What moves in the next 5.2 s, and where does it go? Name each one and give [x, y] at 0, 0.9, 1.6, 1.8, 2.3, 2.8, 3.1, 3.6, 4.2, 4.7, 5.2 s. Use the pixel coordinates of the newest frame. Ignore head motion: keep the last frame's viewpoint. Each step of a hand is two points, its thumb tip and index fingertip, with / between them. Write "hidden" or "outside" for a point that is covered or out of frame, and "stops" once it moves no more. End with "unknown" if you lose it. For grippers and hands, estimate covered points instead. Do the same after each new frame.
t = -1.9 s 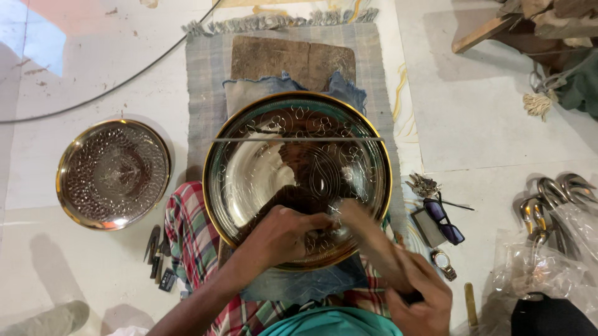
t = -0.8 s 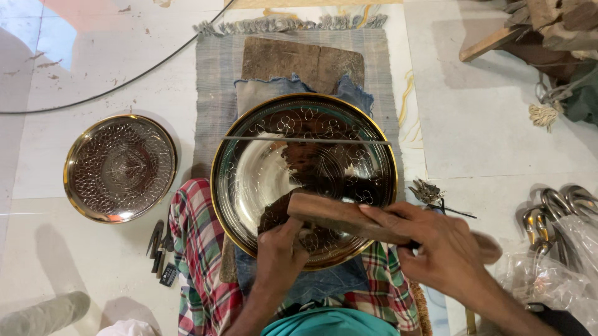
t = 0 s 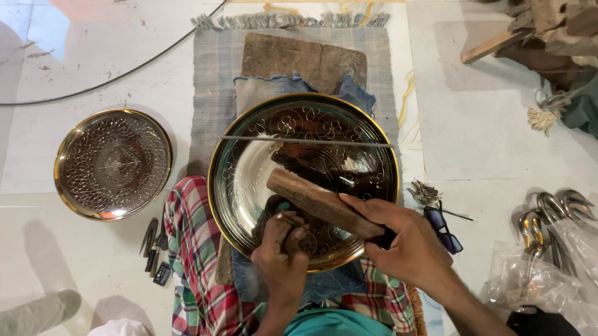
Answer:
wooden mallet stick: [357, 220] [359, 224] [370, 215] [371, 218] [391, 217] [393, 290] [389, 299] [389, 303] [399, 272] [373, 252] [385, 219]
small metal engraving chisel: [288, 224] [293, 240] [296, 251] [294, 251] [322, 238] [335, 248] [340, 252] [338, 256] [325, 243] [305, 233] [304, 239]
left hand: [295, 242]/[293, 214] [312, 243]/[310, 225] [301, 247]/[306, 235] [297, 251]/[307, 233] [307, 245]/[330, 234] [313, 250]/[344, 247] [327, 255]/[345, 253] [311, 251]/[346, 256] [309, 256]/[331, 237] [303, 241]/[308, 225] [302, 247]/[307, 232]
right hand: [367, 242]/[338, 187] [364, 244]/[344, 194] [382, 239]/[326, 196] [385, 241]/[331, 192] [396, 255]/[380, 200] [396, 318]/[402, 273] [386, 327]/[400, 287] [393, 330]/[407, 295] [392, 299]/[398, 260] [380, 279]/[374, 227] [394, 247]/[349, 197]

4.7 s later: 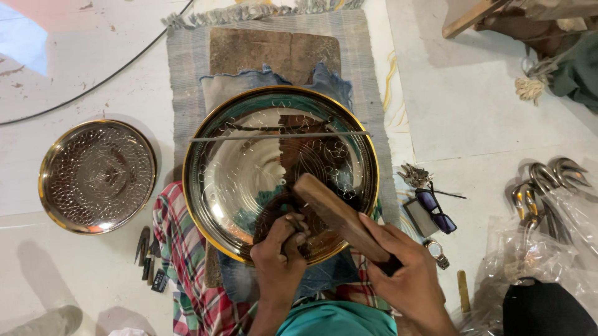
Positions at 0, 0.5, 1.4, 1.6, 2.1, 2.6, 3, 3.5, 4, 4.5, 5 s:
wooden mallet stick: [364, 240] [371, 206] [396, 270] [390, 283] [382, 289] [406, 265] [392, 229] [374, 231] [351, 201] [359, 193] [393, 250]
small metal engraving chisel: [295, 227] [296, 232] [318, 233] [322, 233] [333, 237] [328, 231] [313, 224] [287, 218] [296, 225] [304, 218] hidden
left hand: [295, 235]/[298, 218] [295, 241]/[298, 225] [301, 238]/[336, 226] [300, 238]/[334, 234] [306, 235]/[338, 239] [299, 236]/[335, 228] [295, 238]/[318, 215] [295, 227]/[295, 209] [291, 231]/[294, 216] [299, 242]/[304, 217] [303, 235]/[328, 218]
right hand: [373, 265]/[364, 215] [383, 233]/[333, 187] [398, 289]/[410, 250] [400, 305]/[408, 266] [384, 318]/[396, 282] [395, 287]/[411, 250] [392, 258]/[388, 210] [372, 256]/[371, 207] [372, 230]/[332, 172] [390, 226]/[352, 172] [401, 271]/[395, 225]

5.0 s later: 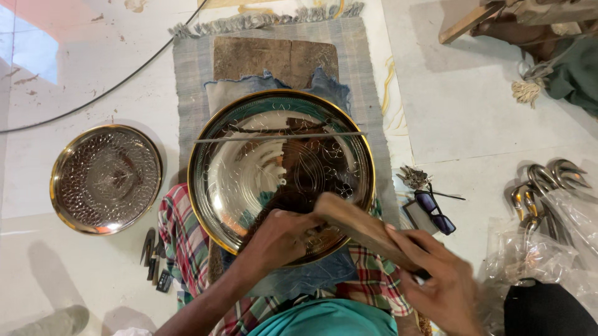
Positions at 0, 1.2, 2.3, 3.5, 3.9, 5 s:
wooden mallet stick: [392, 250] [393, 251] [363, 217] [377, 255] [385, 263] [364, 201]
small metal engraving chisel: hidden [323, 222] [296, 217] [327, 220] [325, 225] [293, 214]
left hand: [303, 236]/[328, 218] [301, 231]/[326, 219] [289, 224]/[291, 208] [305, 230]/[330, 218] [304, 226]/[330, 220] [286, 225]/[289, 206]
right hand: [400, 271]/[393, 225] [396, 275]/[397, 230] [378, 239]/[349, 189] [380, 284]/[384, 239] [388, 285]/[396, 250] [382, 228]/[342, 177]

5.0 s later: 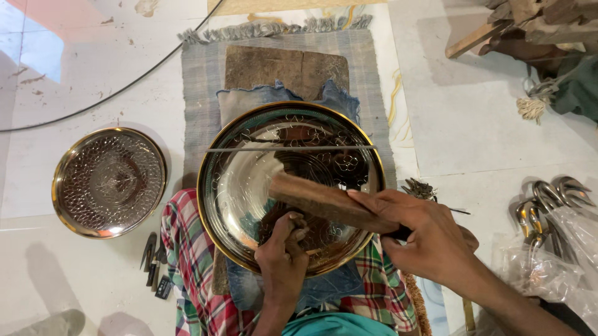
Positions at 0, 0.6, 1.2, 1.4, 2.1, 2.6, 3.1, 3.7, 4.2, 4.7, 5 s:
wooden mallet stick: [372, 215] [391, 223] [393, 271] [387, 273] [395, 209] [367, 205] [383, 207] [382, 264] [386, 270] [399, 222] [398, 227]
small metal engraving chisel: [297, 224] [315, 228] [331, 232] [334, 238] [300, 224] [294, 221] [310, 221] [327, 221] [329, 228] [317, 214] [309, 204]
left hand: [290, 235]/[294, 216] [298, 233]/[310, 215] [297, 233]/[336, 230] [298, 231]/[341, 232] [296, 239]/[297, 217] [285, 231]/[290, 211] [295, 232]/[298, 217] [292, 232]/[328, 219] [294, 228]/[332, 223] [295, 233]/[297, 205] [314, 210]/[319, 200]
right hand: [389, 243]/[350, 189] [399, 248]/[366, 194] [388, 301]/[404, 263] [386, 292]/[400, 261] [404, 240]/[358, 191] [385, 234]/[338, 180] [389, 233]/[332, 184] [388, 297]/[392, 252] [390, 289]/[400, 256] [406, 247]/[375, 203] [378, 254]/[403, 217]

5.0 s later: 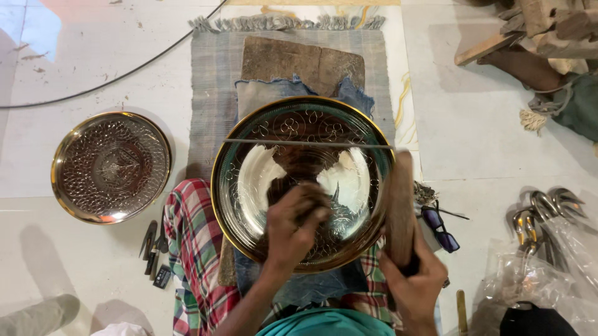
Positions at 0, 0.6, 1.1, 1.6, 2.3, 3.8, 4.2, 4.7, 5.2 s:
wooden mallet stick: [402, 229] [393, 272] [417, 269] [397, 278] [409, 295] [387, 261] [396, 274] [374, 284] [417, 300]
small metal engraving chisel: [316, 201] [362, 212] [369, 222] [364, 237] [359, 234] [353, 212] [355, 219] [359, 232] [352, 235]
left hand: [321, 207]/[326, 197] [336, 207]/[372, 208] [346, 216]/[371, 222] [346, 225]/[359, 232] [341, 222]/[352, 230] [322, 216]/[360, 207] [331, 213]/[366, 216] [339, 224]/[365, 235] [330, 220]/[347, 228]
right hand: [380, 254]/[407, 219] [377, 296]/[403, 262] [396, 286]/[424, 261] [392, 283]/[415, 267] [390, 291]/[415, 275] [377, 287]/[402, 251] [392, 296]/[414, 265] [374, 310]/[399, 281] [383, 305]/[413, 282]

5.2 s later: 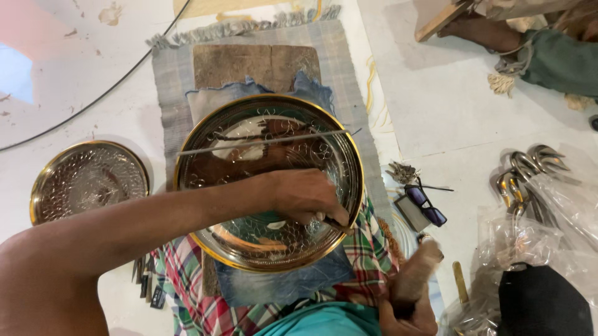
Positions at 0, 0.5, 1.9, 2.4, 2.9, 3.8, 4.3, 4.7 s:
wooden mallet stick: [412, 278] [390, 237] [388, 235] [388, 272] [390, 248] [384, 216] [397, 222] [384, 256]
small metal engraving chisel: [336, 224] [330, 204] [325, 204] [335, 225] [329, 213] [314, 204] [325, 207] [326, 215]
left hand: [314, 213]/[331, 219] [301, 208]/[333, 199] [303, 207]/[332, 201] [309, 220]/[340, 224] [296, 215]/[332, 209] [293, 217]/[314, 194] [299, 217]/[331, 200] [313, 223]/[337, 212]
right hand: [380, 288]/[406, 261] [389, 262]/[401, 221] [389, 260]/[393, 217] [375, 292]/[393, 261] [385, 277]/[396, 235] [378, 241]/[389, 197] [389, 248]/[396, 202] [393, 281]/[398, 244]

